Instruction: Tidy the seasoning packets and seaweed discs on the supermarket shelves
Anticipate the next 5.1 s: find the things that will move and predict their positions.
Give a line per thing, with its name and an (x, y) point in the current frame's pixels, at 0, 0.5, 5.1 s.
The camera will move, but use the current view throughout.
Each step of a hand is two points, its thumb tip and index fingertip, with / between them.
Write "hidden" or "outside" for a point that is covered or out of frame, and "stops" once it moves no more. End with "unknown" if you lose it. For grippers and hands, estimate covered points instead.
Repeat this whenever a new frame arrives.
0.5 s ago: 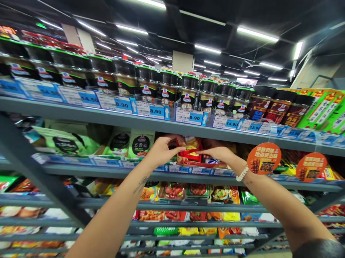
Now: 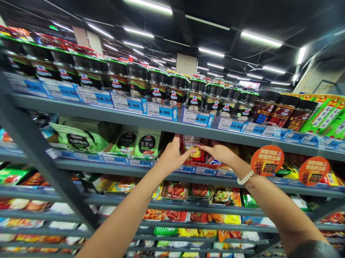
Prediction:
left hand: (193, 149)/(187, 137) (190, 154)/(189, 145) outside

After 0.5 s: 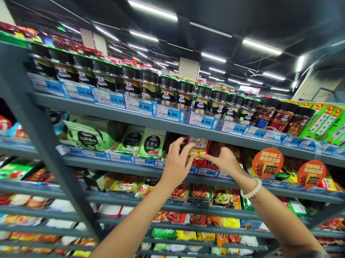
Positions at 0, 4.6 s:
left hand: (194, 154)/(194, 146) outside
right hand: (201, 157)/(211, 151) outside

